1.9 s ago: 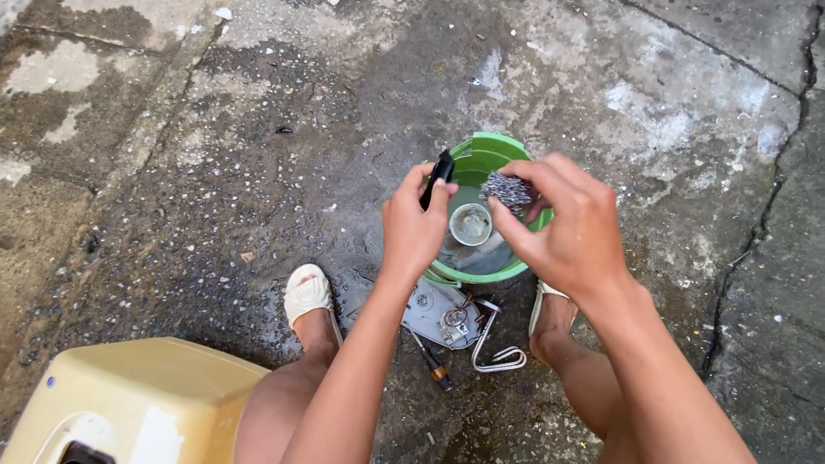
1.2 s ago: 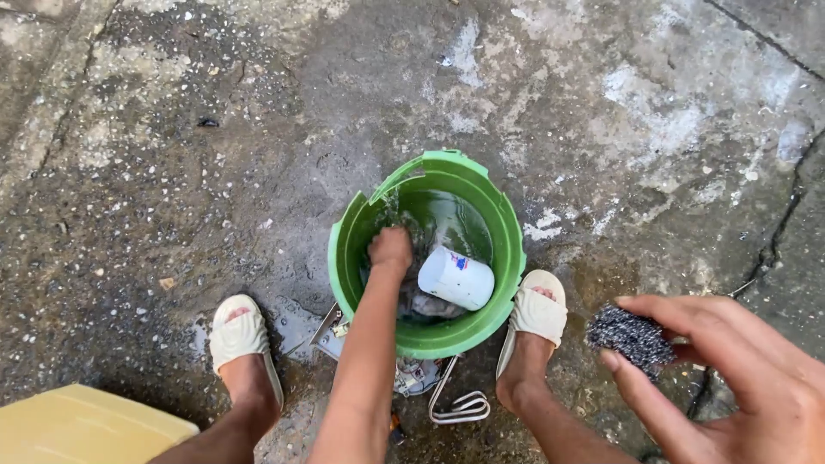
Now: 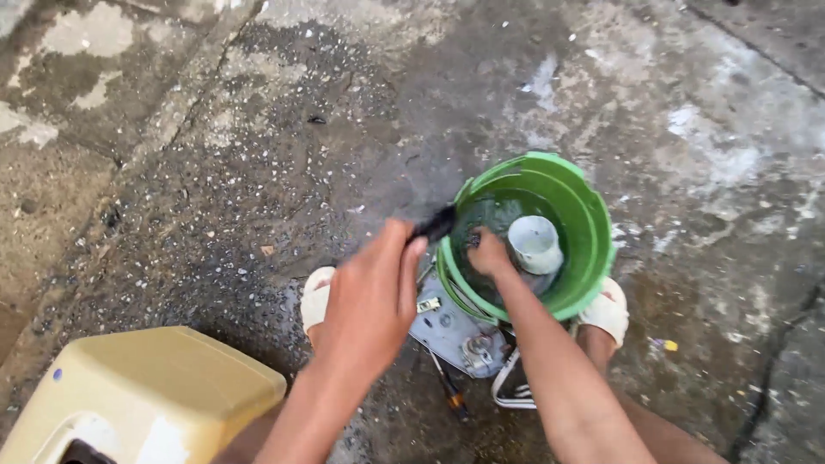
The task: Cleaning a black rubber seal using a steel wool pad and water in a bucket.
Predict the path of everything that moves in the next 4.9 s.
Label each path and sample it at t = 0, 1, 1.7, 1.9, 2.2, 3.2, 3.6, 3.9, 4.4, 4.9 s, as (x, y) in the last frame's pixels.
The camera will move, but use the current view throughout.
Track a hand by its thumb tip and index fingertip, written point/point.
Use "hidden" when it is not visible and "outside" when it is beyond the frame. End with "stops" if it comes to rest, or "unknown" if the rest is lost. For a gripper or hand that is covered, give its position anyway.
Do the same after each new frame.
black rubber seal ring: (436, 226) (453, 224) (499, 238) (513, 235) (530, 209) (524, 192) (508, 207) (502, 216) (480, 192) (503, 213)
steel wool pad: (473, 240) (535, 194) (556, 271) (573, 268) (604, 230) (563, 247) (559, 256) (560, 259) (570, 211) (542, 189)
left hand: (421, 251)/(423, 256) (425, 207)/(435, 178) (483, 203)/(496, 214) (496, 207)/(510, 218) (523, 228)/(518, 229) (487, 171)/(504, 179) (482, 175)/(493, 202) (468, 187)/(470, 220) (476, 165)/(485, 200) (496, 172)/(504, 203)
right hand: (471, 249)/(475, 235) (521, 229)/(511, 179) (527, 215)/(516, 234) (547, 211)/(533, 230) (562, 196)/(551, 192) (570, 186)/(556, 182) (554, 200)/(534, 202) (548, 214)/(529, 214) (588, 195)/(569, 172) (540, 193)/(554, 156)

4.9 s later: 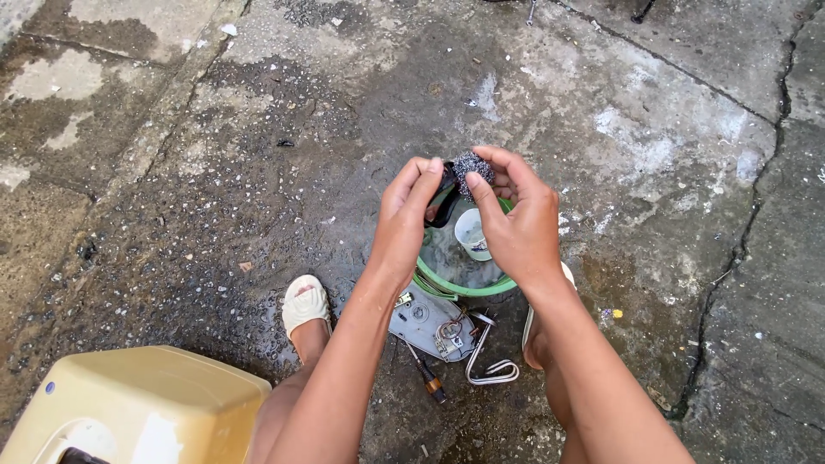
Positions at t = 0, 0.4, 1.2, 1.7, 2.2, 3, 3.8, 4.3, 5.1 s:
black rubber seal ring: (443, 193) (439, 210) (432, 207) (444, 195) (443, 189) (438, 194) (438, 196) (446, 179) (449, 210)
steel wool pad: (472, 173) (479, 179) (479, 188) (487, 174) (469, 189) (467, 196) (469, 200) (546, 184) (564, 211)
left hand: (434, 161)/(444, 186) (456, 174)/(455, 179) (449, 174)/(445, 160) (455, 199)/(455, 167) (447, 187)/(449, 164) (439, 201)/(439, 154) (442, 207)/(431, 156) (427, 180)/(444, 182) (441, 273)/(438, 271)
right hand: (470, 176)/(478, 146) (476, 175)/(482, 146) (464, 189)/(476, 156) (477, 176)/(482, 151) (454, 189)/(460, 167) (450, 193)/(443, 181) (458, 185)/(454, 175) (533, 179)/(547, 158) (543, 220)/(548, 196)

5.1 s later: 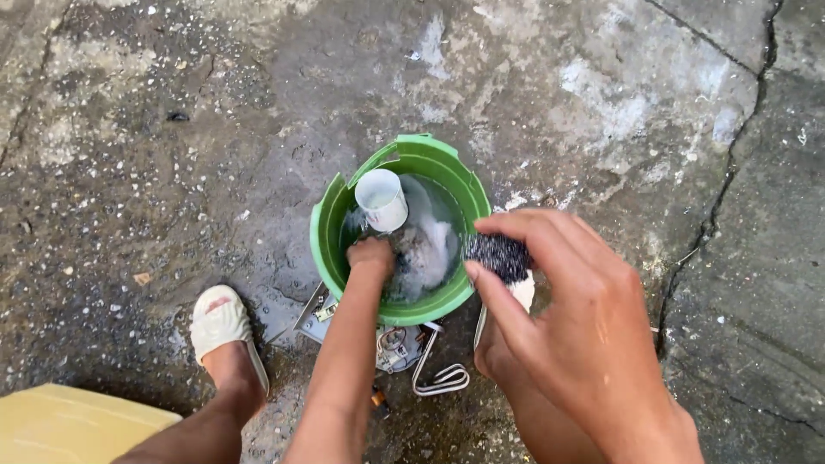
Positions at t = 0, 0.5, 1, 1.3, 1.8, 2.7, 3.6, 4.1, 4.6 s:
black rubber seal ring: (365, 221) (372, 237) (266, 261) (267, 268) (273, 241) (292, 268) (307, 201) (292, 211) (281, 214)
steel wool pad: (498, 256) (491, 236) (426, 245) hidden hidden (384, 290) (379, 259) (389, 248) (359, 194)
left hand: (385, 268)/(383, 264) (349, 222)/(359, 210) (264, 279)/(241, 267) (282, 298)/(250, 272) (278, 272)/(260, 242) (284, 281)/(280, 250) (252, 195)/(272, 216) (210, 185)/(270, 195) (263, 209)/(284, 189)
right hand: (468, 271)/(475, 234) (484, 237)/(489, 214) (421, 260)/(423, 234) (424, 262)/(428, 255) (388, 256)/(394, 251) (340, 278)/(342, 262) (369, 195)/(353, 199) (363, 202)/(349, 194) (364, 206)/(387, 152)

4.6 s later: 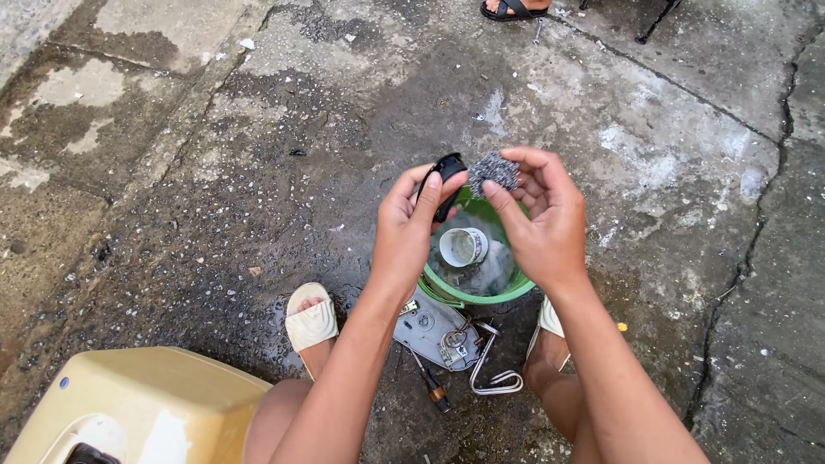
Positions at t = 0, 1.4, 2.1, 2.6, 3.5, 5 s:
black rubber seal ring: (445, 184) (465, 178) (458, 173) (454, 190) (459, 202) (447, 188)
steel wool pad: (492, 175) (498, 182) (480, 194) (478, 191) (519, 170) (486, 172)
left hand: (441, 177)/(445, 172) (455, 187)/(477, 183) (450, 188)/(474, 176) (438, 187)/(463, 178) (441, 190)/(466, 180) (458, 197)/(460, 180)
right hand: (495, 183)/(513, 151) (483, 175)/(486, 162) (473, 178)/(473, 168) (460, 185)/(459, 175) (502, 165)/(506, 155) (491, 198)/(490, 154)

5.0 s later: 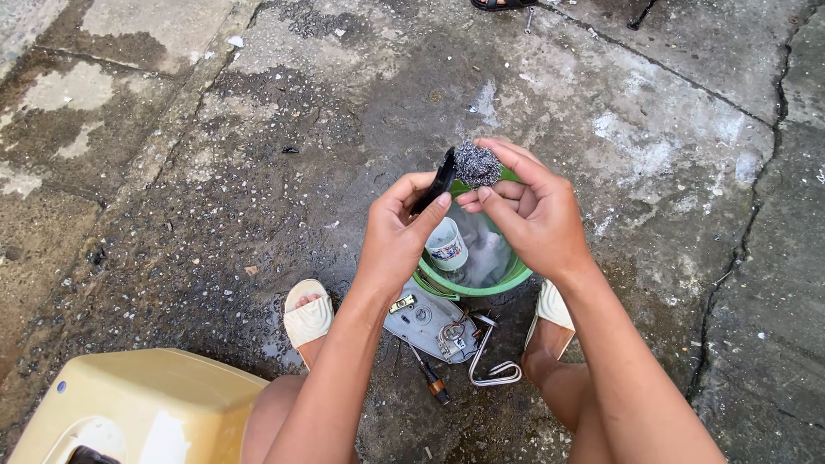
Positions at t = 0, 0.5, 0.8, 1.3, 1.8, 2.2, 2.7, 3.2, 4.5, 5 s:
black rubber seal ring: (437, 183) (436, 184) (448, 183) (457, 192) (454, 184) (449, 175) (456, 183) (452, 185) (426, 181) (436, 188)
steel wool pad: (476, 165) (467, 184) (467, 195) (489, 174) (482, 169) (466, 186) (481, 178) (479, 170) (492, 173) (462, 185)
left hand: (448, 191)/(450, 174) (452, 210)/(452, 174) (451, 206)/(459, 163) (461, 210)/(480, 175) (457, 206)/(473, 169) (451, 200)/(467, 165) (458, 204)/(474, 168) (454, 207)/(471, 169) (441, 212)/(451, 171) (453, 205)/(457, 170)
right hand: (481, 192)/(479, 147) (465, 204)/(469, 163) (457, 210)/(462, 176) (472, 186)/(486, 167) (469, 182)/(476, 166) (453, 190)/(460, 173) (466, 184)/(475, 167) (462, 186)/(470, 168) (477, 193)/(482, 143) (453, 195)/(454, 160)

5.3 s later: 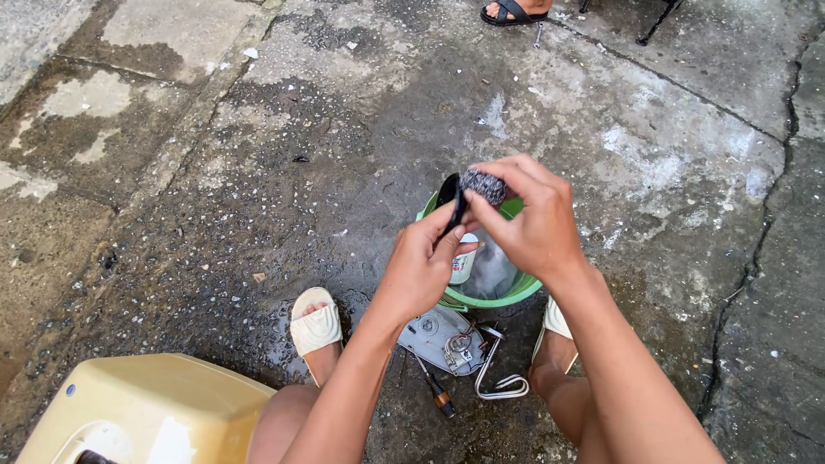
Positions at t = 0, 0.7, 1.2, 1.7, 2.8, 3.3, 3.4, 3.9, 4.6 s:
black rubber seal ring: (452, 204) (458, 202) (468, 213) (469, 212) (483, 221) (468, 212) (468, 213) (454, 206) (462, 203)
steel wool pad: (483, 187) (488, 190) (497, 190) (497, 185) (521, 182) (521, 190) (502, 204) (472, 222) (480, 211)
left hand: (462, 226)/(478, 196) (465, 229)/(481, 185) (466, 246)/(479, 194) (470, 242)/(483, 193) (483, 255)/(501, 208) (476, 226)/(490, 214) (479, 227)/(490, 203) (467, 225)/(478, 190) (475, 235)/(487, 194)
right hand: (468, 197)/(470, 173) (471, 200)/(473, 180) (477, 200)/(482, 183) (481, 192)/(484, 176) (498, 186)/(505, 175) (517, 202)/(526, 170) (493, 220)/(508, 176) (459, 224)/(464, 203) (471, 209)/(474, 190)

